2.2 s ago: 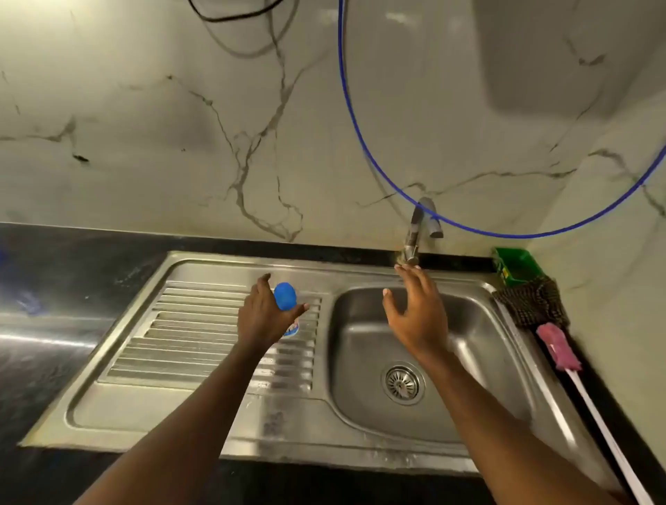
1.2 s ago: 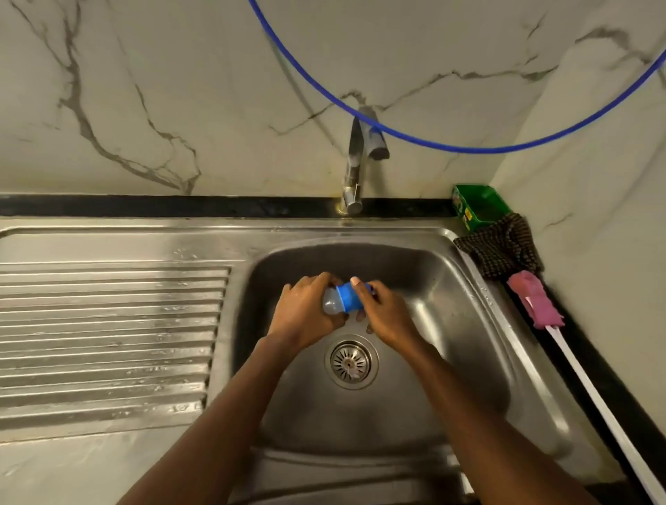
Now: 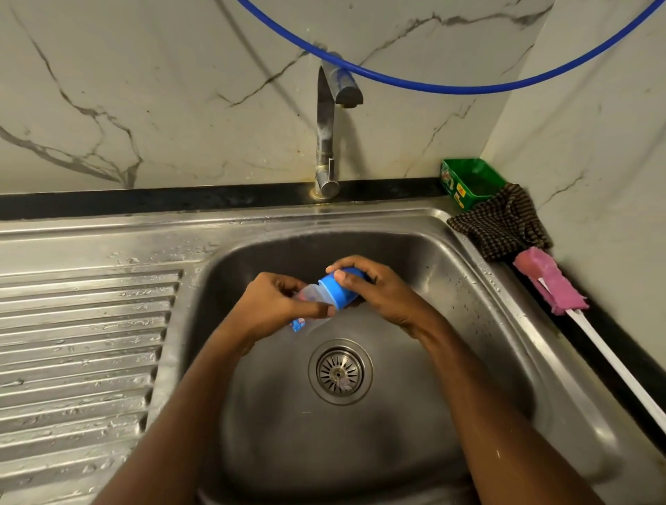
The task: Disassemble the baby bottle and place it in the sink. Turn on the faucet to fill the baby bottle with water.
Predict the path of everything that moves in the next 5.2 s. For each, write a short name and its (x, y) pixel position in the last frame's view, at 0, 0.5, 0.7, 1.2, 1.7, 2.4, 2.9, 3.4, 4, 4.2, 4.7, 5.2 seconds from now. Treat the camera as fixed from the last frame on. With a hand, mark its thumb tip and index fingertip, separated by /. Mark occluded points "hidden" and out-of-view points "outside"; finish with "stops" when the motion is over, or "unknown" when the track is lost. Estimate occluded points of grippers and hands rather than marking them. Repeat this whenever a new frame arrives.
clear baby bottle body: (308, 307) (287, 310) (298, 302) (295, 312) (304, 298) (310, 297) (302, 309) (303, 310) (280, 328) (279, 342) stops
dark blue bottle cap: (349, 282) (376, 269) (379, 302) (393, 350) stops
light blue bottle ring with nipple: (332, 292) (316, 286) (319, 278) (305, 287) (330, 293) (331, 287) (328, 294) (335, 298) (373, 368) (383, 391) (387, 398) (388, 392)
left hand: (333, 310)/(317, 301) (312, 299)/(300, 310) (321, 294)/(305, 292) (317, 319)/(286, 287) (324, 317)/(309, 277) (335, 319)/(311, 290) (323, 327)/(313, 296) (317, 331)/(307, 297) (295, 352)/(277, 315) (290, 364)/(274, 327) (312, 363)/(280, 320) (305, 223)/(296, 230)
right hand: (338, 274)/(330, 275) (372, 257)/(368, 255) (369, 313)/(373, 286) (376, 341)/(383, 307) (317, 272)/(330, 291) (323, 261)/(338, 284) (329, 304)/(322, 282) (341, 317)/(332, 288) (376, 384)/(376, 356) (382, 401)/(389, 375) (380, 394)/(390, 370) (341, 232)/(343, 253)

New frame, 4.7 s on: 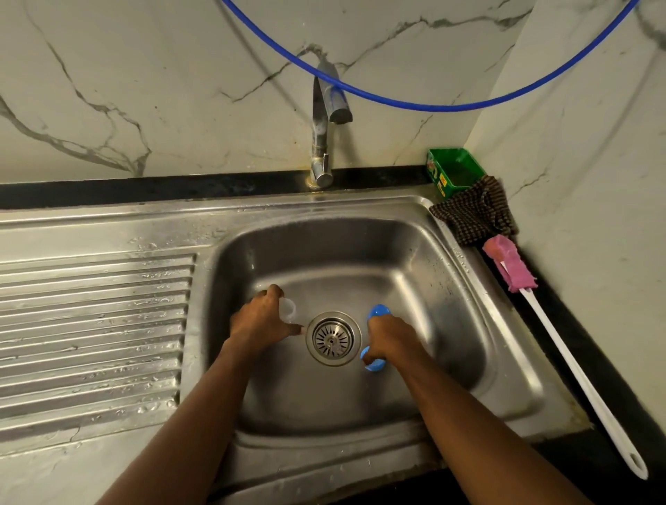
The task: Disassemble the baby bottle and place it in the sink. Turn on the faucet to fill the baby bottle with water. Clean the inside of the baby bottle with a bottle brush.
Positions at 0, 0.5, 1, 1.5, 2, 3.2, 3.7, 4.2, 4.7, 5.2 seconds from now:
clear baby bottle body: (285, 310) (284, 312) (284, 312) (284, 312) (284, 312) (319, 249) (324, 244) (320, 247) (324, 274) (356, 286)
left hand: (309, 331)/(281, 296) (303, 215)/(295, 220) (301, 167)/(294, 176) (298, 186)/(295, 191) (306, 259)/(298, 254) (333, 274)/(316, 247) (336, 270)/(320, 243) (333, 272)/(315, 242) (331, 301)/(316, 262) (367, 314)/(346, 279)
right hand: (366, 356)/(375, 337) (334, 221)/(336, 240) (328, 157)/(318, 182) (325, 162)/(320, 180) (320, 253)/(328, 253) (348, 238)/(351, 240) (341, 179)/(344, 188) (321, 157)/(333, 178) (374, 275)/(371, 277) (476, 275)/(476, 256)

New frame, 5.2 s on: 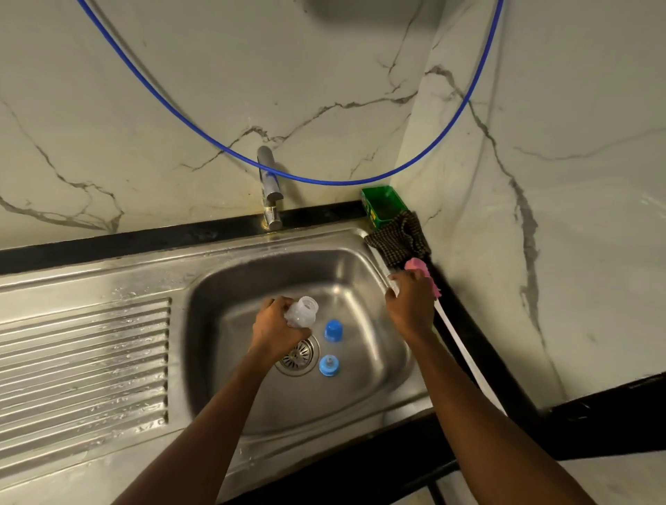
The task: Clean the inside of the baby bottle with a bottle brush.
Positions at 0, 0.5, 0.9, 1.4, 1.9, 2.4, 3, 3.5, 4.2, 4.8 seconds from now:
clear baby bottle body: (300, 313) (316, 308) (289, 324) (258, 346) (251, 355) (240, 352) (243, 353) (244, 346) stops
pink sponge bottle brush with white handle: (454, 334) (405, 271) (324, 305) (380, 324) (371, 319) (348, 320) (305, 310) (297, 279) (318, 292) (306, 296)
left hand: (312, 333)/(296, 307) (327, 327)/(308, 302) (305, 340)/(289, 312) (275, 363)/(264, 324) (264, 378)/(259, 334) (260, 372)/(246, 326) (263, 372)/(250, 332) (266, 364)/(247, 335) (258, 369)/(245, 334) (261, 366)/(248, 333)
right hand: (393, 293)/(392, 279) (397, 279)/(408, 266) (312, 309)/(315, 298) (287, 337)/(278, 331) (293, 351)/(288, 334) (291, 349)/(290, 325) (287, 315)/(288, 311) (287, 274)/(286, 289) (309, 280)/(304, 301) (296, 287)/(291, 309)

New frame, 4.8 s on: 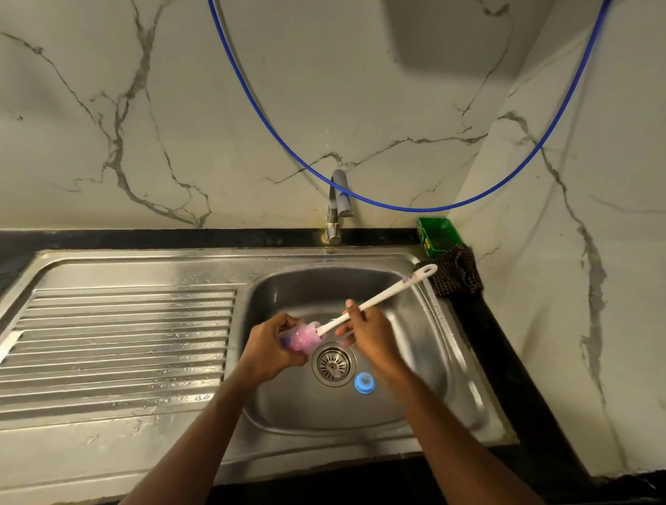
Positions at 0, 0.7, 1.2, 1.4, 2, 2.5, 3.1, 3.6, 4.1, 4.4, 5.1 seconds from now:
pink sponge bottle brush with white handle: (360, 307) (376, 301) (373, 297) (360, 307) (370, 299) (361, 302) (363, 279) (379, 284) (367, 302) (369, 301) (358, 299)
right hand: (353, 297)/(345, 316) (369, 290)/(359, 308) (371, 284)/(360, 306) (351, 293)/(347, 323) (363, 282)/(361, 312) (352, 289)/(343, 320) (336, 291)/(331, 298) (358, 285)/(359, 305) (339, 300)/(345, 322) (341, 298)/(341, 322) (345, 289)/(342, 305)

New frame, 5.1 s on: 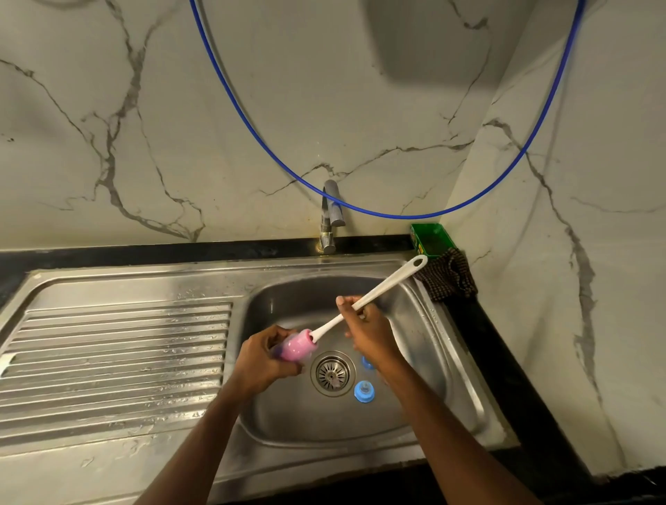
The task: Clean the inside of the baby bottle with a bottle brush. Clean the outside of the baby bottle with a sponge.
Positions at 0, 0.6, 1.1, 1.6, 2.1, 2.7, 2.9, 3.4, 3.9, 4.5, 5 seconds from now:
clear baby bottle body: (293, 348) (290, 340) (299, 337) (303, 337) (292, 335) (285, 341) (277, 344) (294, 338) (312, 336) (315, 334) (317, 333)
pink sponge bottle brush with white handle: (354, 307) (373, 296) (369, 307) (379, 311) (355, 313) (392, 337) (412, 356) (371, 344) (364, 394) (361, 395) (377, 393)
left hand: (304, 374)/(296, 343) (298, 366)/(293, 335) (310, 362)/(304, 330) (310, 365)/(304, 332) (301, 361)/(292, 329) (288, 362)/(284, 329) (274, 363)/(277, 330) (308, 339)/(289, 324) (309, 305)/(327, 319) (296, 299)/(328, 310) (294, 301)/(326, 312)
right hand: (340, 297)/(337, 313) (365, 285)/(367, 304) (357, 294)/(359, 319) (366, 297)/(363, 317) (344, 301)/(349, 335) (354, 333)/(357, 334) (377, 343)/(378, 343) (352, 334)/(358, 342) (325, 315)/(331, 325) (307, 304)/(312, 304) (312, 304)/(316, 307)

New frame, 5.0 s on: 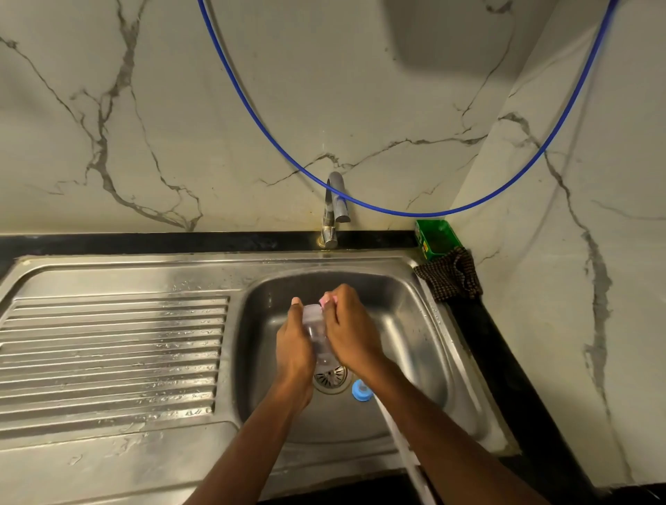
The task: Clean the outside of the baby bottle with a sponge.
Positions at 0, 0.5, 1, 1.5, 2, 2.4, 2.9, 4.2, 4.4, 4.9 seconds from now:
clear baby bottle body: (317, 335) (307, 334) (305, 333) (311, 341) (302, 339) (308, 337) (314, 335) (315, 327) (314, 326) (322, 306)
pink sponge bottle brush with white handle: (379, 402) (360, 409) (355, 402) (362, 407) (361, 415) (354, 407) (369, 402) (369, 397) (368, 395) (359, 400)
left hand: (295, 301)/(328, 314) (291, 294)/(324, 306) (283, 290)/(322, 307) (293, 310)/(317, 320) (289, 302)/(316, 312) (293, 286)/(323, 299) (295, 301)/(321, 311) (296, 289)/(321, 297) (295, 285)/(320, 295) (301, 272)/(333, 296)
right hand: (314, 305)/(317, 308) (306, 299)/(308, 303) (314, 299)/(320, 295) (313, 305)/(315, 310) (310, 302)/(314, 306) (307, 297)/(315, 298) (313, 302)/(319, 304) (316, 294)/(318, 298) (317, 295)/(319, 299) (328, 283)/(332, 288)

